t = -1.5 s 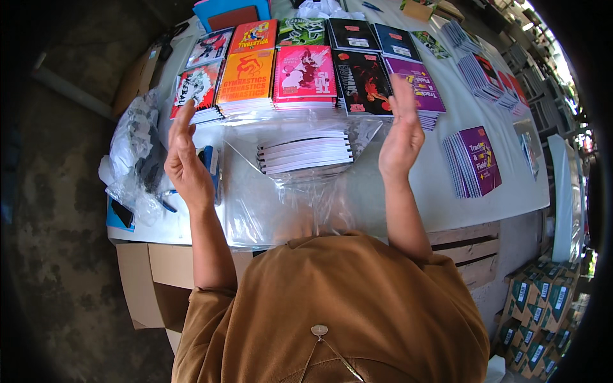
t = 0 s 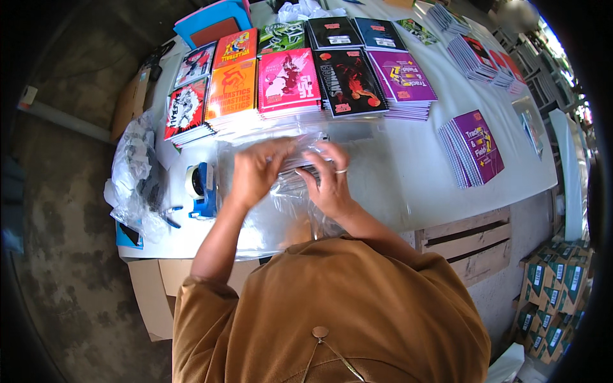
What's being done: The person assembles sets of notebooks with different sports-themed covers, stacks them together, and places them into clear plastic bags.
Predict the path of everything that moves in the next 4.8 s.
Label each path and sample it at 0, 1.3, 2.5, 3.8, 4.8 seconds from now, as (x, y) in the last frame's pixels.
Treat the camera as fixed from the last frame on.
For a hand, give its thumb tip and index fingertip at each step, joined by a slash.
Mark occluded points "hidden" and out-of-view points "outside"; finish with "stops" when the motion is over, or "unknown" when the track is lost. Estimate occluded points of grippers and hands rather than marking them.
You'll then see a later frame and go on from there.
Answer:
bundle of spiral notebooks: (299, 161) (282, 163) (266, 184) (280, 168) (273, 170)
clear plastic wrapping sheet: (297, 168) (290, 175) (269, 171) (281, 172) (274, 172)
left hand: (287, 155)/(290, 142) (291, 188)/(296, 209) (245, 157)/(232, 159) (201, 190)/(231, 146) (205, 201)/(197, 190)
right hand: (303, 169)/(306, 151) (307, 175)/(301, 178) (296, 109)/(290, 124) (274, 195)/(266, 169) (289, 180)/(287, 185)

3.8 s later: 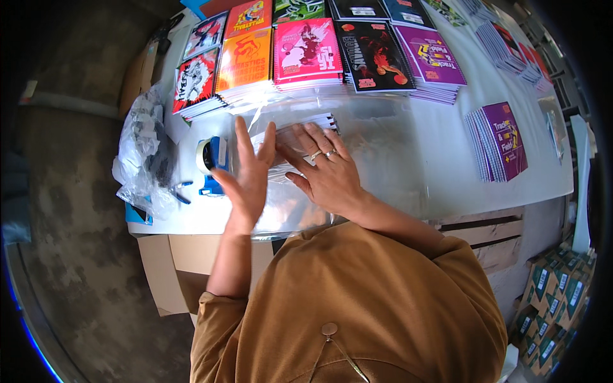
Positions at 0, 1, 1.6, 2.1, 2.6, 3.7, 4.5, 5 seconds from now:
bundle of spiral notebooks: (299, 146) (291, 146) (291, 138) (287, 143) (287, 140) (291, 141) (503, 139) (505, 144)
clear plastic wrapping sheet: (299, 148) (291, 148) (292, 140) (288, 145) (288, 142) (292, 143) (503, 139) (505, 144)
left hand: (208, 171)/(243, 119) (216, 177)/(207, 166) (204, 209)/(211, 209) (273, 162)/(284, 186) (206, 179)/(201, 186) (302, 156)/(303, 180) (489, 135)/(455, 106) (491, 140)/(469, 103)
right hand: (291, 173)/(282, 145) (308, 158)/(305, 164) (308, 149)/(302, 153) (306, 156)/(294, 153) (316, 153)/(293, 141) (319, 157)/(299, 140) (506, 190)/(510, 185) (536, 175)/(533, 164)

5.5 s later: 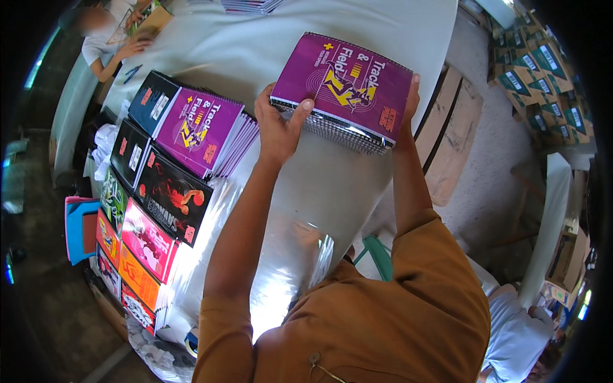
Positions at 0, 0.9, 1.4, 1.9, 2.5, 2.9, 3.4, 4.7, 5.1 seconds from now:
purple track and field notebook: (197, 127) (244, 183) (281, 321) (259, 284) (247, 295) (238, 303) (224, 316) hidden hidden
black basketball notebook: (172, 195) (172, 195) (239, 301) (227, 292) (211, 301) (208, 287) (203, 277) (203, 277) hidden
pink tennis notebook: (147, 239) (147, 239) (147, 239) (147, 237) (232, 285) (240, 279) (231, 257) stops
orange gymnastics notebook: (140, 282) (140, 282) (140, 282) (140, 282) (140, 282) (140, 282) (132, 285) (198, 283) (238, 286)
red baseball notebook: (138, 312) (138, 312) (138, 312) (138, 312) (138, 312) (138, 312) (138, 312) (243, 292) (239, 312)
left hand: (310, 103)/(278, 87) (187, 206)/(171, 189) (209, 307)/(201, 303) (174, 245)/(155, 236) (262, 315)/(247, 307) (248, 294)/(218, 295) (152, 299)/(144, 292) (243, 315)/(245, 325) (114, 279)/(111, 278)
right hand: (414, 75)/(391, 71) (269, 187)/(263, 167) (244, 245)/(233, 264) (245, 274)/(242, 269) (217, 237)/(214, 226) (247, 259)/(238, 237) (133, 275)/(119, 266) (198, 252)/(191, 236) (149, 234)/(139, 227)

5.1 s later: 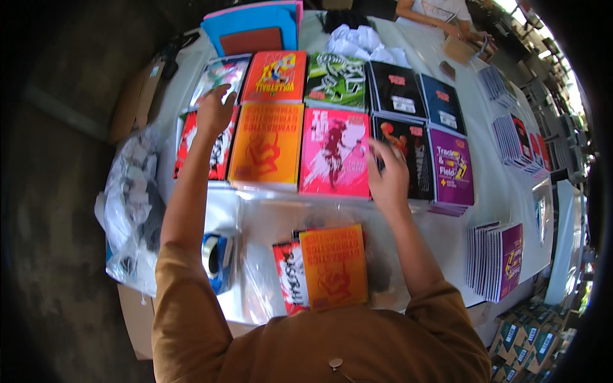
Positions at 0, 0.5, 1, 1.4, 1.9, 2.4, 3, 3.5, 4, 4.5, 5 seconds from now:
white and navy karate notebook: (220, 79) (260, 51) (271, 33) (323, 254) (299, 255) (273, 221) (319, 272) (280, 257) (282, 259) hidden hidden
orange volleyball notebook: (275, 77) (275, 77) (294, 59) (306, 302) (333, 367) (333, 367) (333, 367) (332, 343) (331, 327) (330, 316) hidden
green soccer notebook: (336, 80) (339, 82) (374, 89) (409, 110) (351, 254) (340, 258) (414, 248) (377, 263) (341, 276) (358, 267) hidden
black spiral notebook: (397, 91) (397, 91) (407, 89) (393, 116) (369, 161) (335, 217) (329, 232) (329, 232) (329, 232) (321, 214) hidden
blue spiral notebook: (443, 104) (443, 104) (443, 104) (443, 104) (443, 104) (443, 104) (443, 104) (443, 104) (444, 121) (316, 264) (315, 314)
left hand: (238, 95)/(231, 88) (278, 73)/(264, 63) (281, 50)/(272, 56) (276, 259)/(281, 257) (271, 275)/(277, 273) (298, 267)/(287, 251) (282, 277)/(298, 275) unknown
right hand: (368, 157)/(371, 142) (338, 89)/(371, 76) (393, 94)/(413, 91) (476, 92)/(474, 79) (369, 255)/(372, 251) (362, 263)/(364, 257) (433, 250)/(428, 247) (436, 168)/(449, 159) (449, 166)/(452, 157) (355, 251)/(353, 247) (353, 320)/(389, 274)

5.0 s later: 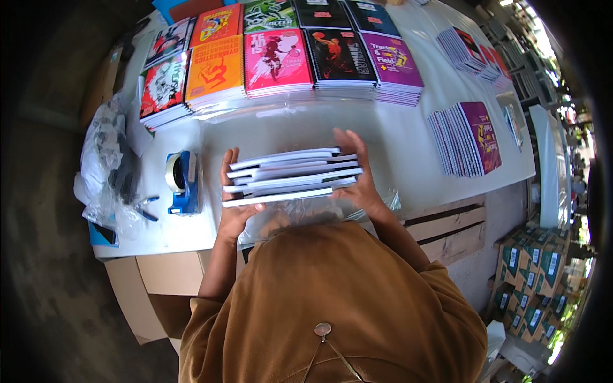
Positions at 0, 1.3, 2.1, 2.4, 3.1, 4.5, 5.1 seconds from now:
blue spiral notebook: (280, 198) (292, 154) (291, 162) stops
left hand: (269, 207)/(231, 155) (265, 162)/(268, 185) (205, 165)/(197, 160) (227, 161)/(212, 154) (217, 162)/(209, 154) (283, 94)/(279, 86) (261, 91)/(256, 90)
right hand: (323, 197)/(343, 138) (306, 165)/(317, 165) (372, 170)/(383, 159) (369, 170)/(374, 159) (377, 151)/(383, 146) (286, 169)/(295, 171) (286, 165)/(292, 165)

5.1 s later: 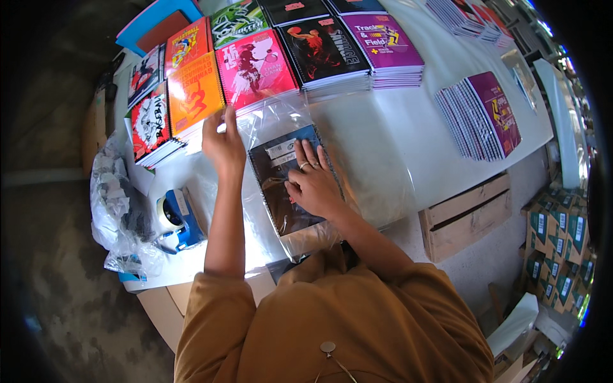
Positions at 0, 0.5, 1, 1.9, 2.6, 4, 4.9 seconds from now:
blue spiral notebook: (295, 180) (295, 180) (295, 180) (295, 180) (295, 180) (286, 195) hidden
clear plastic wrapping sheet: (292, 174) (298, 181) (303, 177) (303, 175) (303, 175) (274, 170) (277, 157)
left hand: (243, 114)/(239, 112) (294, 178)/(276, 147) (227, 242)/(210, 235) (175, 232)/(180, 231) (223, 185)/(228, 192) (173, 194)/(152, 175) (294, 196)/(258, 156)
right hand: (289, 184)/(296, 182) (283, 188)/(286, 185) (296, 192)/(296, 191) (293, 187)/(274, 151) (290, 190)/(274, 147) (338, 177)/(338, 89) (288, 184)/(285, 157)

